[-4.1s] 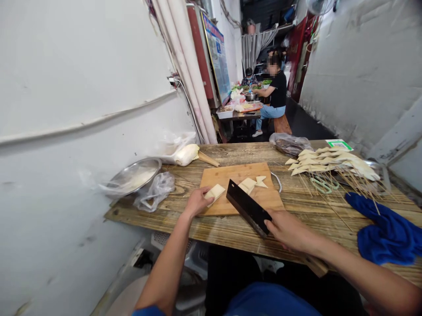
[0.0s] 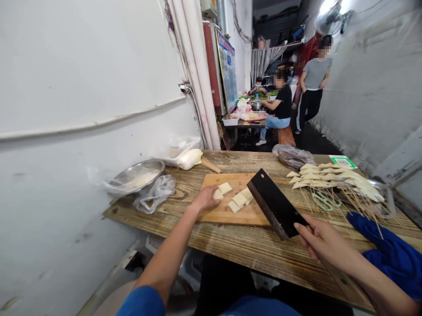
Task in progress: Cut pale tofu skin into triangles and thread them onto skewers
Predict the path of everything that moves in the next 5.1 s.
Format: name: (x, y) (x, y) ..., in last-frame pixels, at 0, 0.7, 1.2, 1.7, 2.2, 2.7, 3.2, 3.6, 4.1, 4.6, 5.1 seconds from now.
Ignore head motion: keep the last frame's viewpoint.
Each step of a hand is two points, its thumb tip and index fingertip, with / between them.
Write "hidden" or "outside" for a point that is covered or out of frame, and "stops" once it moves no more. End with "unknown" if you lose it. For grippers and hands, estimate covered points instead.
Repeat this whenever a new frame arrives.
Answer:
black cleaver with wooden handle: (282, 213) (292, 221) (289, 221) (280, 223) (273, 217) (260, 215) (258, 216) (258, 216) (259, 217) (256, 217) (263, 208)
pale tofu skin piece: (239, 201) (237, 203) (242, 209) (239, 210) stops
left hand: (220, 201)/(222, 188) (238, 209)/(236, 197) (238, 218)/(246, 201) (241, 218)/(241, 203) (237, 219)/(240, 213) stops
right hand: (294, 226)/(301, 235) (304, 235)/(309, 245) (302, 236)/(303, 245) (296, 236)/(294, 241) (289, 229)/(288, 235) (274, 222)/(274, 225) (272, 222)/(273, 226) (273, 221)/(273, 225) (271, 222)/(273, 226) (269, 222)/(271, 227) (278, 217)/(279, 223)

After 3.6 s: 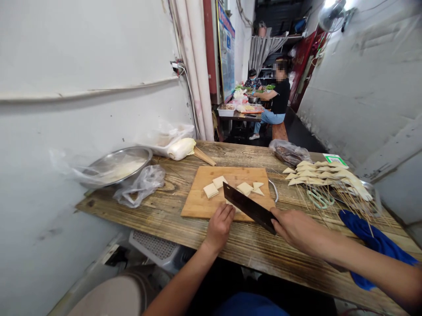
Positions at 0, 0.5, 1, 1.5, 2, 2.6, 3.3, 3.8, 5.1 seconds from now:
black cleaver with wooden handle: (258, 214) (258, 215) (255, 214) (264, 206) (282, 194) (298, 199) (301, 202) (294, 225) (277, 205)
pale tofu skin piece: (232, 205) (232, 205) (232, 206) (235, 205) (236, 191) (234, 191) stops
pale tofu skin piece: (245, 188) (245, 188) (245, 188) (245, 188) (245, 188) (252, 185) (257, 204) (254, 210) (252, 209)
left hand: (232, 218)/(238, 209) (232, 217)/(237, 209) (233, 217)/(237, 209) (234, 218)/(239, 211) (232, 197)/(236, 194) (248, 194)/(248, 185) (254, 213)/(255, 199) (258, 216)/(250, 206) (252, 230)/(255, 219)
right hand: (273, 220)/(273, 223) (272, 220)/(273, 224) (269, 220)/(270, 225) (281, 216)/(280, 222) (297, 205)/(297, 212) (313, 212)/(314, 222) (313, 216)/(317, 229) (311, 235)/(311, 244) (294, 208)/(301, 213)

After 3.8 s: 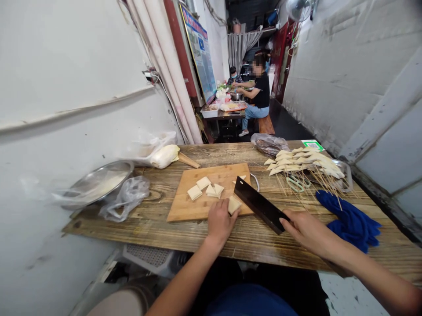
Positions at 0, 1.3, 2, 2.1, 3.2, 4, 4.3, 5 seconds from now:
black cleaver with wooden handle: (268, 212) (252, 196) (247, 195) (247, 195) (245, 196) (269, 175) (272, 177) (256, 186)
pale tofu skin piece: (234, 204) (231, 204) (231, 204) (231, 205) (232, 205) (229, 199) (232, 192) (231, 184)
left hand: (238, 209)/(231, 201) (232, 223)/(235, 212) (232, 223)/(235, 211) (232, 223)/(235, 211) (234, 224)/(235, 212) (229, 207)/(227, 200) (229, 201)/(232, 195) unknown
right hand: (281, 217)/(284, 226) (266, 196)/(274, 199) (261, 192)/(270, 195) (262, 192)/(269, 195) (260, 193)/(266, 194) (283, 182)/(287, 187) (289, 189)/(293, 194) (269, 196)/(270, 200)

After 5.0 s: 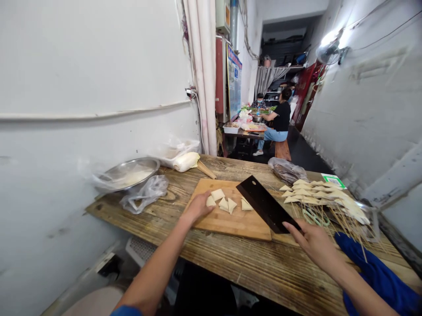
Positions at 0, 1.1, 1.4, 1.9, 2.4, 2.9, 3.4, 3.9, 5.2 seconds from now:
black cleaver with wooden handle: (273, 212) (251, 223) (248, 225) (245, 226) (244, 225) (244, 226) (242, 227) (252, 209) (243, 223)
pale tofu skin piece: hidden (221, 221) (221, 221) (224, 221) (223, 222) (222, 221) (222, 222) (227, 215) (247, 202)
pale tofu skin piece: (218, 194) (218, 194) (218, 194) (218, 194) (218, 194) (218, 194) (218, 194) (218, 194) (212, 215)
right hand: (287, 225)/(286, 229) (262, 230)/(269, 241) (259, 233)/(263, 243) (260, 231)/(263, 237) (258, 230)/(261, 236) (258, 230)/(261, 236) (254, 231)/(256, 235) (264, 218)/(267, 224) (256, 229)/(256, 232)

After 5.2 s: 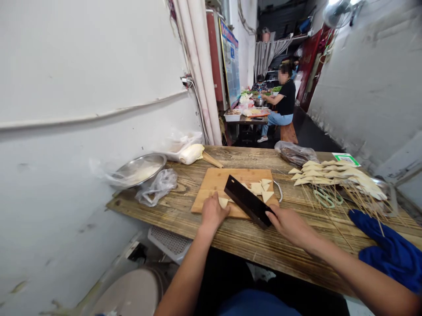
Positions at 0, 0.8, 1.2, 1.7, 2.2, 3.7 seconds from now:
black cleaver with wooden handle: (255, 207) (239, 206) (238, 207) (239, 207) (238, 206) (233, 171)
left hand: (228, 207)/(218, 195) (221, 211)/(225, 208) (222, 212)/(225, 205) (222, 211)/(225, 206) (223, 211)/(224, 205) (220, 211)/(217, 199)
right hand: (268, 211)/(268, 215) (251, 209)/(254, 212) (249, 209)/(252, 212) (249, 209)/(251, 211) (249, 208)/(251, 208) (243, 177)/(239, 166)

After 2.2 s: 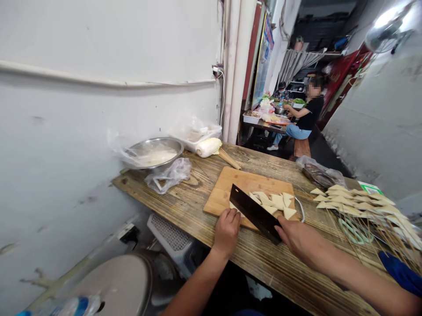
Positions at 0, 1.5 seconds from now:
black cleaver with wooden handle: (262, 219) (254, 177)
pale tofu skin piece: (235, 208) (244, 208)
left hand: (240, 219)/(242, 214) (237, 219)/(237, 205)
right hand: (278, 226)/(277, 226) (264, 186)/(261, 173)

